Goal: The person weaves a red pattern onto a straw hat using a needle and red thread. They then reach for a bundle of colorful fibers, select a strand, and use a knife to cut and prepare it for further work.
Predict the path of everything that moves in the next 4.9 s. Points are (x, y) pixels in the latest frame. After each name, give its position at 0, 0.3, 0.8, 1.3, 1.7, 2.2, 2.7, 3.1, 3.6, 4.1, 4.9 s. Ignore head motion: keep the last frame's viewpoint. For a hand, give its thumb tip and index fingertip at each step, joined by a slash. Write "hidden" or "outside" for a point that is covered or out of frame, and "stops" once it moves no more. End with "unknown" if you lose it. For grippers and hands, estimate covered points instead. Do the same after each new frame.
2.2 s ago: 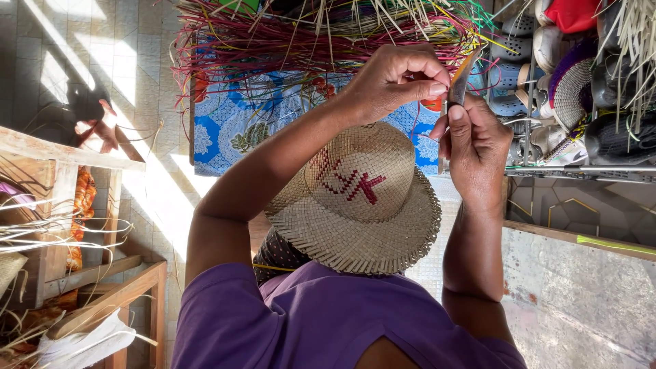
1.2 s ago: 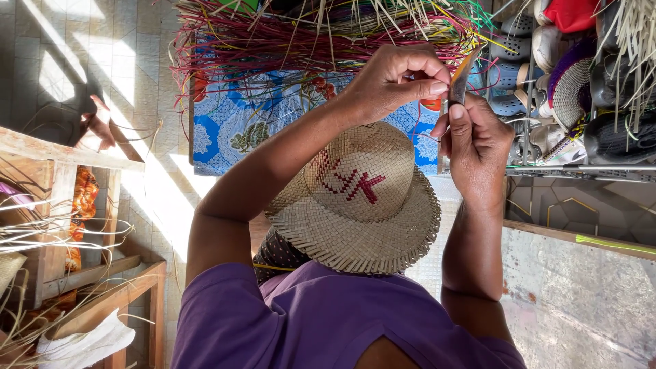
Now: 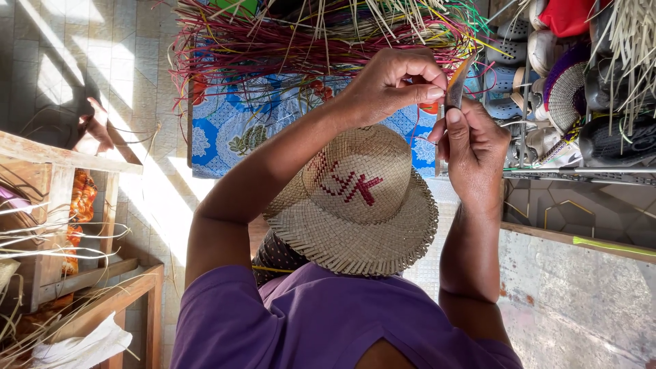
curved knife: (453, 99) (451, 100) (449, 101) (453, 100) (454, 101) (453, 101) (454, 100) (454, 98) (475, 113) (469, 118) (493, 116)
thin red fiber strand: (419, 111) (419, 111) (426, 114) (427, 114) (428, 115) (427, 115) (427, 115) (425, 113) (433, 113) (428, 124) (434, 106)
left hand: (445, 93)/(444, 95) (442, 92)/(441, 96) (441, 90)/(441, 93) (443, 89)/(443, 94) (444, 92)/(443, 94) (443, 90)/(443, 95) (444, 90)/(449, 91) (443, 89)/(448, 87) (439, 106)/(434, 107) (433, 120)/(429, 122) (460, 104)/(450, 108)
right hand: (455, 109)/(436, 111) (452, 109)/(435, 119) (451, 109)/(433, 105) (454, 108)/(435, 118) (456, 109)/(437, 127) (456, 109)/(437, 125) (456, 108)/(439, 129) (454, 107)/(450, 88) (449, 113)/(443, 111) (438, 122)/(434, 126) (459, 105)/(458, 110)

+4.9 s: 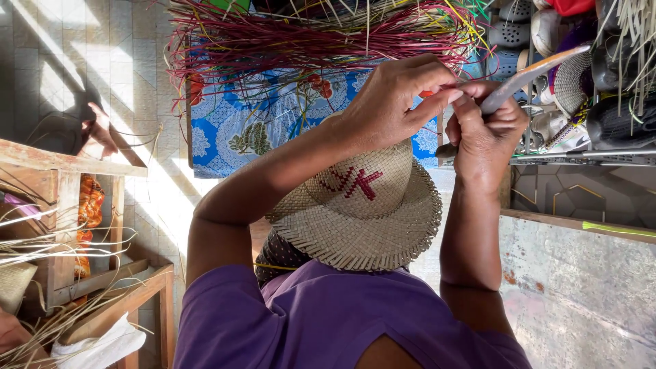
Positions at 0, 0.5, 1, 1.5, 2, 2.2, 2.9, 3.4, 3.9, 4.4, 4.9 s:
curved knife: (493, 100) (489, 98) (491, 103) (491, 106) (490, 105) (490, 105) (493, 102) (492, 105) (504, 96) (497, 86) (482, 90)
thin red fiber strand: (430, 93) (438, 89) (452, 87) (451, 85) (449, 88) (449, 89) (452, 91) (450, 92) (454, 85) (468, 88) (463, 92)
left hand: (457, 89)/(447, 94) (443, 86)/(451, 88) (449, 84)/(444, 92) (439, 88)/(441, 95) (447, 96)/(443, 92) (447, 97)/(437, 103) (444, 94)/(445, 101) (448, 90)/(452, 94) (461, 90)/(462, 91) (469, 81)/(481, 81) (464, 91)/(470, 98)
right hand: (457, 91)/(456, 96) (455, 91)/(451, 99) (457, 92)/(453, 96) (454, 94)/(452, 99) (453, 93)/(449, 97) (453, 91)/(446, 100) (456, 96)/(452, 103) (458, 94)/(454, 108) (472, 85)/(468, 91) (504, 86)/(481, 98) (486, 93)/(477, 120)

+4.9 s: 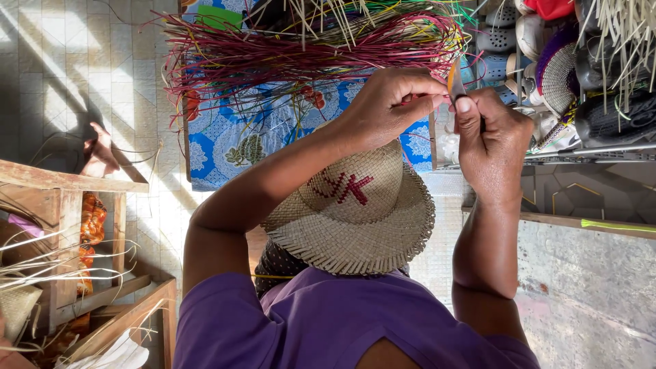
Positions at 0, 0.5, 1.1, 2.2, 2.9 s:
left hand: (443, 97)/(450, 104) (443, 96)/(449, 103) (441, 93)/(451, 94) (440, 88)/(453, 88) (443, 85)/(454, 86)
right hand: (464, 98)/(459, 124) (466, 96)/(457, 124) (464, 93)/(453, 121) (460, 94)/(445, 120) (463, 90)/(446, 116)

